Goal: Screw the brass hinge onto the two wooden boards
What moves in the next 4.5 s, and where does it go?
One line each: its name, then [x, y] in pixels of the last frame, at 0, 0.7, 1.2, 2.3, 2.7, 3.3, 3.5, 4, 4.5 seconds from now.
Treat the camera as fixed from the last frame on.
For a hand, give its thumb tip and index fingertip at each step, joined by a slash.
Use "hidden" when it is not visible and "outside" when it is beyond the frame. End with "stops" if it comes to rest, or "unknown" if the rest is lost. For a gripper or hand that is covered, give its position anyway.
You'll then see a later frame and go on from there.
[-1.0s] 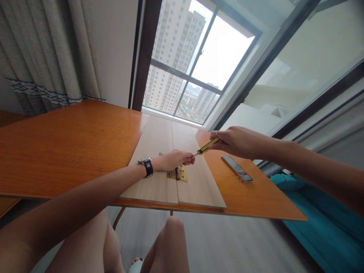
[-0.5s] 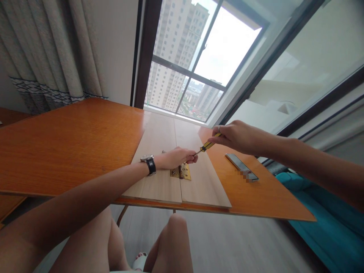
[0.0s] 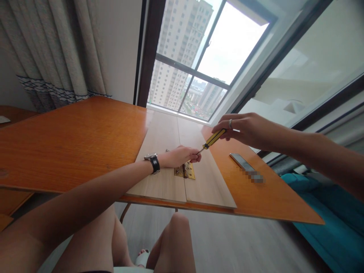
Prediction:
left hand: [197, 157]/[196, 164] [195, 156]/[198, 164] [197, 157]/[198, 165] [196, 157]/[198, 164] [195, 156]/[195, 163] [195, 157]/[194, 164] [195, 157]/[194, 164] [195, 158]/[193, 164] [185, 147]/[188, 152]
right hand: [219, 134]/[212, 138] [217, 136]/[208, 135] [216, 137]/[211, 137] [218, 134]/[213, 137] [212, 141]/[201, 134] [218, 139]/[208, 129] [220, 136]/[212, 134] [219, 139]/[209, 135] [216, 138]/[212, 139]

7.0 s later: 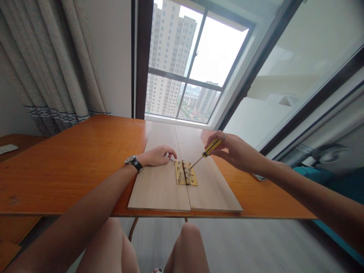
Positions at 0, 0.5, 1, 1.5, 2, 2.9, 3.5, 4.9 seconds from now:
yellow and black screwdriver: [205, 155] [206, 156] [216, 138] [205, 144] [209, 143] [211, 143] [215, 140] [217, 147]
small metal screw: hidden hidden hidden hidden [175, 152] [183, 155] [195, 162] [195, 169]
left hand: [166, 159]/[176, 161] [167, 159]/[176, 162] [169, 159]/[175, 163] [173, 156]/[173, 159] [173, 152]/[171, 152] [182, 153]/[185, 153] [196, 163]/[198, 159] [195, 174]/[193, 177]
right hand: [209, 152]/[208, 146] [207, 154]/[216, 151] [225, 131]/[227, 135] [212, 138]/[212, 144] [217, 138]/[216, 144] [221, 137]/[219, 145] [226, 134]/[225, 146] [229, 136]/[220, 140]

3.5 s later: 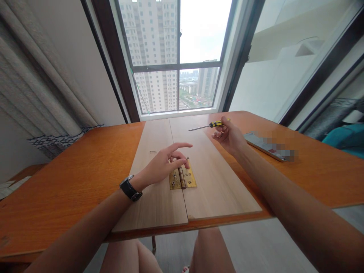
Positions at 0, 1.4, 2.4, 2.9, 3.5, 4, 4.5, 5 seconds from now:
yellow and black screwdriver: [211, 125] [209, 135] [204, 141] [201, 143] [195, 143] [186, 143] [193, 143] [190, 144]
small metal screw: [187, 159] [191, 167] [190, 170] [191, 171] [187, 171] [184, 171] stops
left hand: [187, 160]/[190, 154] [192, 173]/[191, 176] [193, 173]/[190, 176] [193, 173]/[192, 176] [192, 173]/[192, 175] [193, 161]/[195, 169] [194, 163]/[194, 172] [194, 164]/[195, 174]
right hand: [221, 115]/[225, 129] [219, 117]/[213, 124] [213, 122]/[206, 129] [209, 126]/[199, 110] [201, 125]/[197, 115] [188, 125]/[181, 117] [193, 127]/[197, 114] [195, 120]/[185, 111]

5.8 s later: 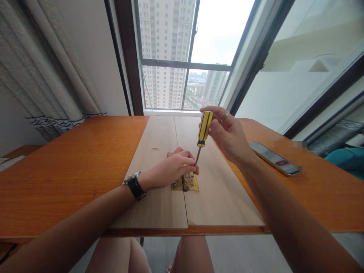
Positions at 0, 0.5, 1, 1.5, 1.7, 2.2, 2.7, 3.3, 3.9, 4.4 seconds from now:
yellow and black screwdriver: [201, 143] [203, 145] [202, 146] [199, 149] [199, 149] [201, 151] [204, 151] [204, 150] [201, 154] [200, 150]
left hand: [197, 166]/[196, 178] [198, 168]/[200, 173] [200, 167]/[198, 173] [200, 164]/[199, 171] [199, 165]/[199, 170] [200, 167]/[204, 173] [199, 168]/[202, 169] [199, 170]/[200, 173] [200, 171]/[199, 177] [199, 173]/[201, 175]
right hand: [212, 121]/[204, 115] [205, 130]/[203, 111] [210, 128]/[206, 111] [207, 132]/[200, 114] [205, 136]/[203, 115] [214, 131]/[201, 114] [210, 141]/[208, 122] [218, 131]/[207, 121] [207, 140]/[193, 124] [206, 141]/[200, 118]

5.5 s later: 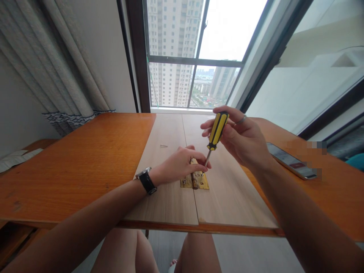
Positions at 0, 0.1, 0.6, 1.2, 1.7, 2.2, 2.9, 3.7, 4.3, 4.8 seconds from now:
left hand: [209, 170]/[210, 173] [209, 170]/[211, 170] [211, 165]/[210, 172] [212, 167]/[209, 173] [210, 170]/[211, 170] [210, 167]/[209, 173] [210, 167]/[210, 173] [202, 192]/[214, 170] [201, 192]/[211, 169] [207, 193]/[212, 167]
right hand: [223, 127]/[213, 112] [222, 129]/[215, 114] [221, 131]/[212, 112] [220, 135]/[216, 109] [224, 135]/[223, 119] [224, 135]/[213, 111] [222, 132]/[218, 113] [226, 132]/[223, 119] [224, 130]/[224, 117] [216, 138]/[215, 127]

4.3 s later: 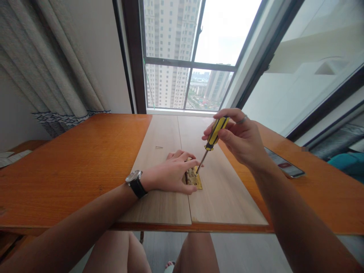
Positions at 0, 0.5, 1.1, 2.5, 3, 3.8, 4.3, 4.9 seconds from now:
yellow and black screwdriver: [209, 146] [205, 149] [207, 153] [212, 152] [196, 154] [203, 156] [205, 155] [207, 154]
small metal screw: [196, 175] [193, 174] [191, 177] [192, 178] [189, 179] [188, 180] [190, 179] [192, 177]
left hand: [195, 191]/[205, 169] [200, 192]/[205, 167] [183, 163]/[197, 160] [183, 163]/[196, 160] [182, 164]/[195, 161] [173, 149]/[186, 149] [160, 145]/[169, 148] [162, 147]/[167, 146]
right hand: [216, 132]/[215, 119] [208, 139]/[207, 129] [209, 149]/[216, 146] [212, 148]/[211, 141] [196, 146]/[203, 152] [203, 156]/[212, 156] unknown

